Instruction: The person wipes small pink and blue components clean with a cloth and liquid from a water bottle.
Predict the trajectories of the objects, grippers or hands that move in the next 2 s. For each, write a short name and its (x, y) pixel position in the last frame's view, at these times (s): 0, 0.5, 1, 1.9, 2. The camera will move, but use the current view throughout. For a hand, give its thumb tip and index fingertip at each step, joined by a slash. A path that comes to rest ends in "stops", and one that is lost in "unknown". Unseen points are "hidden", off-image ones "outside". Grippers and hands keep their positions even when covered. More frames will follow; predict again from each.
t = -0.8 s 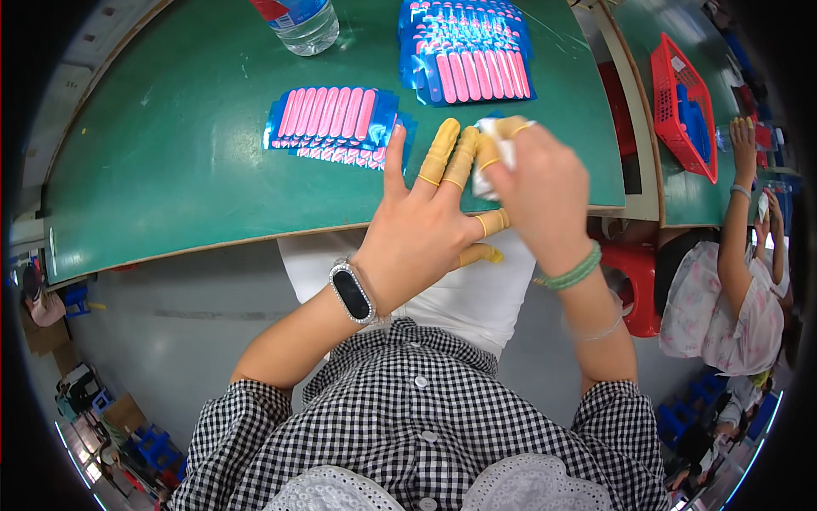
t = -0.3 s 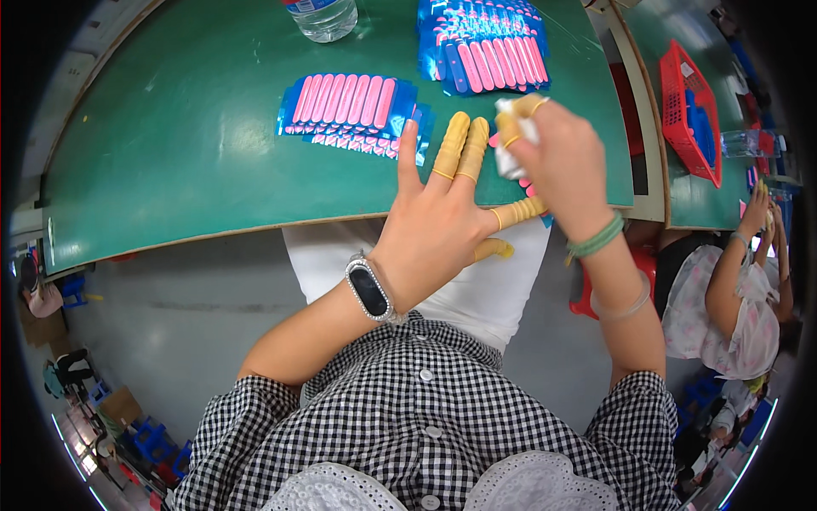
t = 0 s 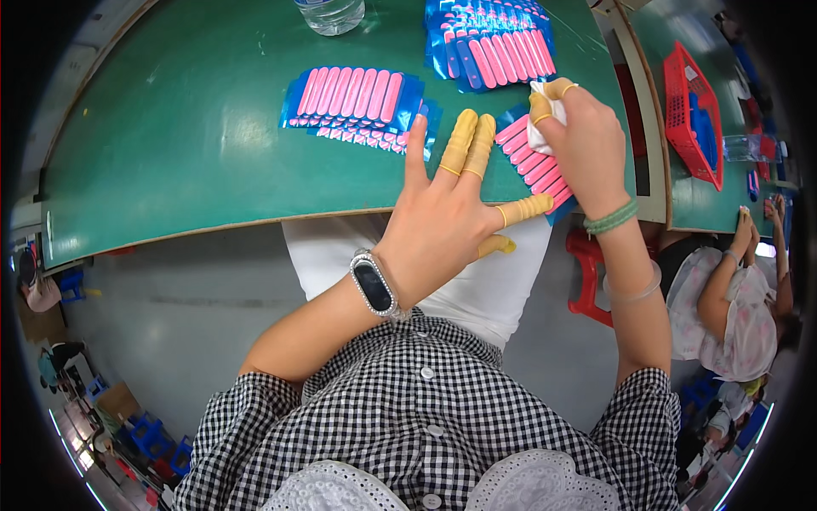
white wiping cloth: (546, 118) (563, 133) (579, 159) (587, 177) (581, 172)
blue film sheet with pink strips: (536, 161) (536, 161) (545, 161) (407, 101) (367, 91)
left hand: (507, 241)/(551, 202) (505, 244)/(539, 186) (496, 235)/(518, 162) (418, 199)/(394, 110) (398, 192)/(370, 108)
right hand: (521, 126)/(537, 115) (546, 133)/(556, 114) (567, 161)/(582, 146) (585, 166)/(595, 153) (579, 161)/(588, 147)

